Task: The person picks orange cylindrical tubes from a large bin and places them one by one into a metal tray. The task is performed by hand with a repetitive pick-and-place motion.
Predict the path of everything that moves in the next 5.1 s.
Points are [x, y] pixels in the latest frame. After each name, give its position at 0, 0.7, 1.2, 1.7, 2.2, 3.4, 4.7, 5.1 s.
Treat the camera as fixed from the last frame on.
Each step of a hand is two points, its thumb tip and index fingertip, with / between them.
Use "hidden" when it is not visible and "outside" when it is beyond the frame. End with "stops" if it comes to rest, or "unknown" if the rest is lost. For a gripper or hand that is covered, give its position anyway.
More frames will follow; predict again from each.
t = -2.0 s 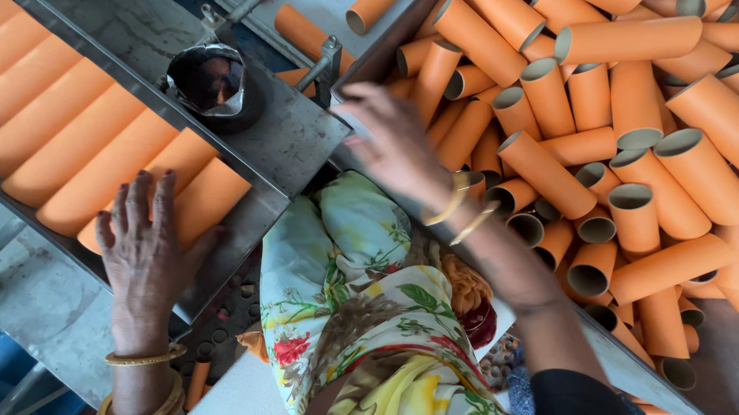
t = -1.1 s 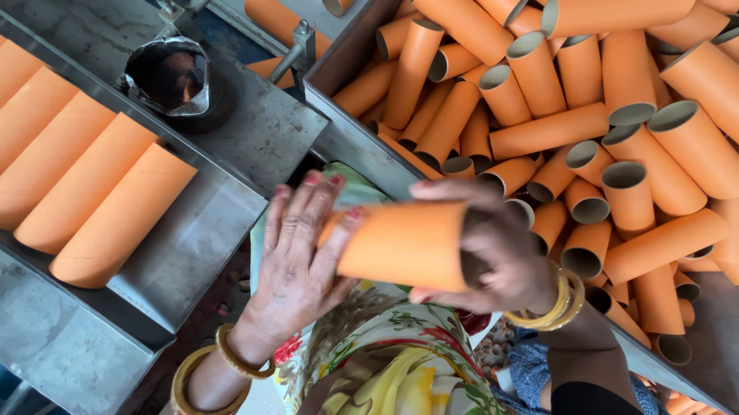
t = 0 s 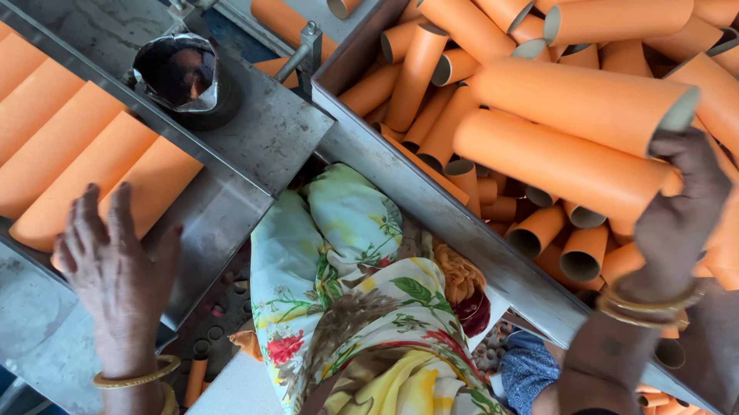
orange cardboard tube: [139, 198] [73, 177] stops
pair of orange tubes: [572, 133] [194, 238] [158, 215] [148, 219] outside stops
orange cardboard tube: [445, 127] [445, 127] [455, 122] [469, 102] [311, 235] [173, 233] [95, 195] [95, 195]
pair of orange tubes: hidden hidden hidden hidden hidden [546, 85] [202, 227] [197, 228]
left hand: [178, 231]/[124, 190] [254, 270]/[195, 199] [210, 236]/[169, 194] [240, 248]/[200, 200] [301, 264]/[284, 201] [189, 248]/[140, 215] [247, 262]/[193, 213] [243, 259]/[189, 213]
right hand: [616, 165]/[629, 155] [258, 197]/[242, 181] [431, 150]/[435, 120] [503, 95]/[494, 70] [407, 163]/[395, 142] [595, 115]/[616, 109] [520, 168]/[510, 133] [525, 161]/[526, 118]

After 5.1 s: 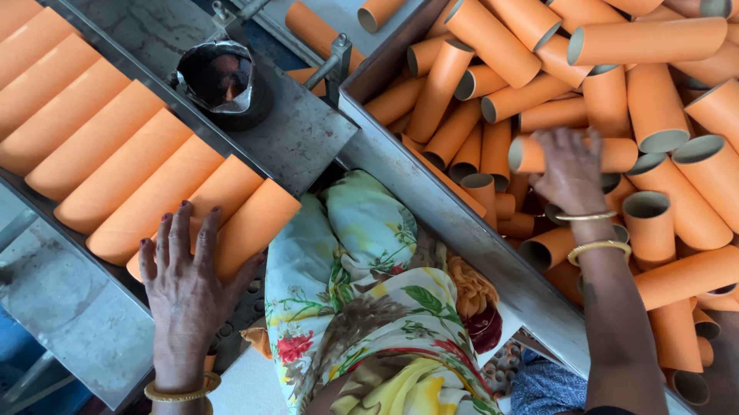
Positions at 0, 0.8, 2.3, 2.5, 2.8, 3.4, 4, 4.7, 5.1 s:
pair of orange tubes: [219, 225] [76, 116] stops
orange cardboard tube: [572, 154] [352, 274] [76, 134] stops
orange cardboard tube: hidden hidden [402, 256] [364, 262] [248, 244] [201, 220] [108, 160] stops
orange cardboard tube: hidden hidden [453, 130] [453, 130] [453, 130] [436, 133] [525, 101] [222, 241] [186, 228]
orange cardboard tube: hidden hidden hidden hidden hidden hidden [552, 202] [423, 251] [375, 268]
left hand: [258, 258]/[211, 210] [332, 311]/[309, 239] [351, 302]/[325, 246] [335, 301]/[318, 234] [258, 278]/[219, 220] [226, 256]/[186, 218] [301, 274]/[267, 224] [248, 254]/[209, 206] [306, 286]/[271, 227]
right hand: [537, 179]/[540, 136] [395, 294]/[377, 223] [448, 293]/[451, 282] [405, 287]/[406, 260] [476, 158]/[500, 111] [453, 176]/[468, 127] [537, 181]/[565, 160] [424, 269]/[428, 238] [384, 307]/[388, 277]

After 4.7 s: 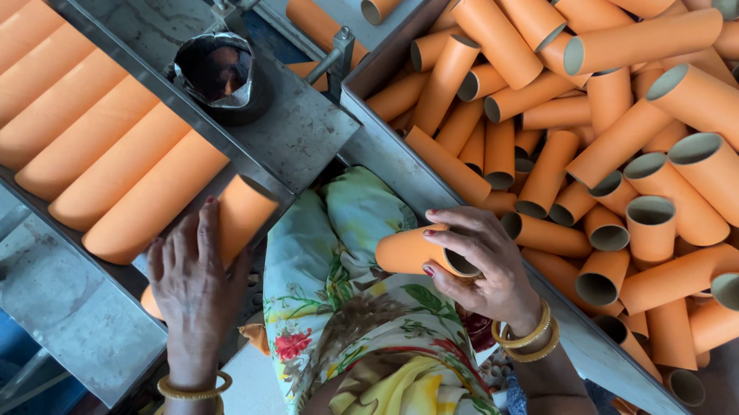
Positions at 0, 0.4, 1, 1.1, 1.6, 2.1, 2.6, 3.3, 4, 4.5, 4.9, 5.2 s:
orange cardboard tube: [222, 236] [185, 223] stops
orange cardboard tube: [427, 251] [380, 267] [258, 249] [237, 248] [194, 215] [77, 150] stops
orange cardboard tube: [448, 166] [448, 166] [448, 166] [448, 165] [457, 142] [372, 240] [227, 229] [200, 214] [117, 188] stops
pair of orange tubes: hidden hidden hidden hidden hidden hidden hidden [502, 143] [374, 193] [226, 224] [227, 217] [222, 215]
left hand: [248, 249]/[208, 201] [307, 283]/[271, 223] [288, 271]/[248, 213] [271, 261]/[225, 206] [225, 243]/[182, 201] [345, 275]/[350, 240] [244, 256]/[200, 202] [211, 239]/[158, 202] [209, 267]/[161, 227] [267, 270]/[208, 206] [262, 259]/[204, 196] [261, 257]/[199, 195]
right hand: [426, 268]/[432, 237] [386, 306]/[391, 276] [460, 175]/[466, 143] [466, 188]/[471, 155] [480, 166]/[491, 127] [434, 286]/[443, 227] [491, 182]/[469, 163] [523, 165]/[512, 151] [450, 191]/[459, 179] [274, 189]/[273, 174] [347, 137]/[345, 109] [500, 92]/[534, 54]

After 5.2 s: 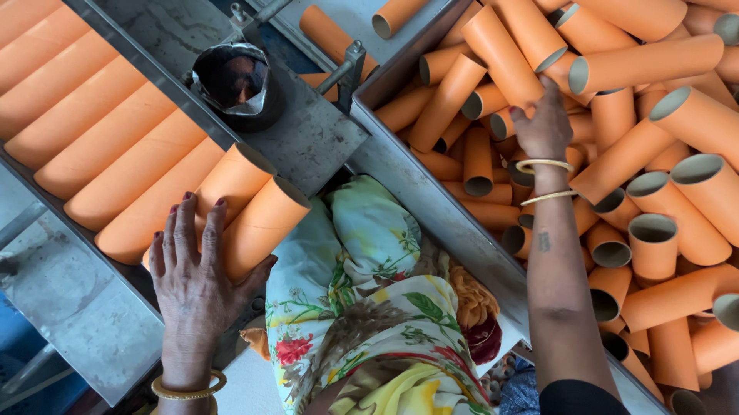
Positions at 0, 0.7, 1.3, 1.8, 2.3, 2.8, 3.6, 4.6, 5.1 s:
pair of orange tubes: [237, 219] [202, 208] [194, 213] [171, 202] [171, 202] [171, 202] hidden hidden hidden
orange cardboard tube: [531, 30] [535, 22] [360, 167] [236, 273] [204, 252] [202, 245] [208, 197] hidden hidden
orange cardboard tube: [505, 58] [498, 59] [380, 216] [367, 272] [383, 292] [322, 251] [279, 229] hidden hidden
left hand: [272, 261]/[217, 199] [239, 250]/[190, 205] [246, 272]/[189, 224] [283, 276]/[247, 220] [288, 286]/[253, 233] [279, 279]/[243, 224] [225, 239]/[180, 201] unknown
right hand: [508, 109]/[543, 74] [536, 43]/[545, 36] [455, 184]/[455, 183] [421, 252]/[415, 239] [413, 279]/[403, 273] [647, 225]/[709, 204] [697, 246]/[731, 234] outside [723, 150]/outside

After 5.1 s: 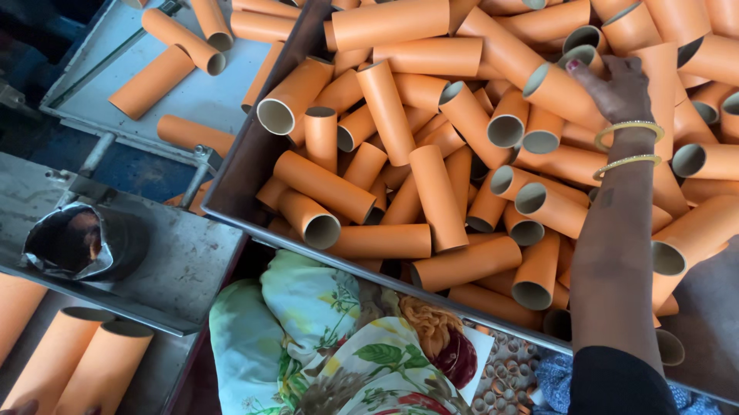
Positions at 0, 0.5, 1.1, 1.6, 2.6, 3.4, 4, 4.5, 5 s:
orange cardboard tube: hidden hidden [564, 167] [577, 149] [498, 177] outside outside stops
orange cardboard tube: hidden hidden [347, 199] [336, 220] [336, 220] [336, 220] [327, 202] outside outside
right hand: [572, 70]/[604, 60] [511, 89]/[525, 92] [400, 182]/[398, 170] [549, 161]/[576, 132] [549, 162]/[534, 139] [398, 199]/[393, 153] [389, 160]/[394, 119] [329, 364]/[317, 368] [407, 209]/[388, 152]

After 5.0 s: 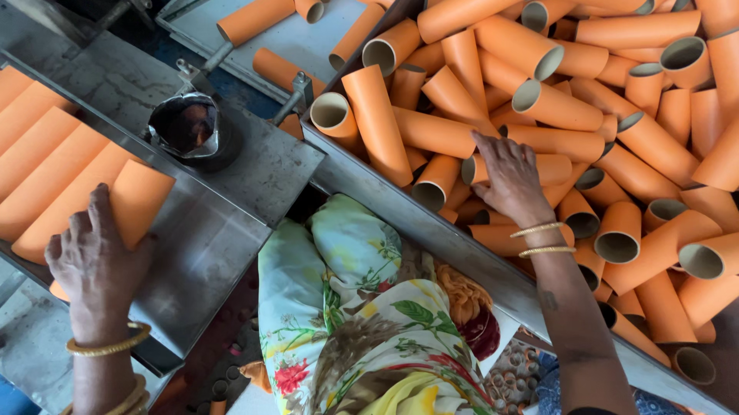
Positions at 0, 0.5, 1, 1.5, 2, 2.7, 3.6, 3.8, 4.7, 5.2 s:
orange cardboard tube: [121, 219] [17, 173] [17, 173] [17, 173] [17, 173] hidden hidden hidden hidden hidden
orange cardboard tube: [516, 169] [522, 139] [235, 215] [117, 213] [18, 199] stops
orange cardboard tube: [434, 133] [434, 133] [434, 133] [445, 125] [346, 254] [122, 212] [47, 208] stops
orange cardboard tube: [436, 182] [436, 182] [436, 182] [436, 182] [436, 182] [448, 169] [434, 215] [422, 235] [119, 220] [84, 221]
orange cardboard tube: [336, 119] [336, 119] [336, 119] [336, 119] [336, 119] [336, 119] [336, 119] [336, 119] [350, 127] [428, 178]
left hand: [155, 242]/[102, 191] [227, 240]/[183, 192] [239, 246]/[208, 189] [146, 235]/[102, 200] [339, 279]/[340, 226] [141, 240]/[95, 207] [339, 286]/[326, 228] [365, 302]/[351, 238] [135, 243]/[86, 207] [164, 238]/[115, 198]
right hand: [477, 191]/[478, 132] [511, 181]/[560, 133] [432, 165]/[441, 115] [458, 154]/[479, 115] [400, 279]/[414, 214] [464, 177]/[450, 155] [423, 251]/[417, 191] [415, 261]/[424, 197] [356, 117]/[347, 89] [477, 177]/[456, 158]

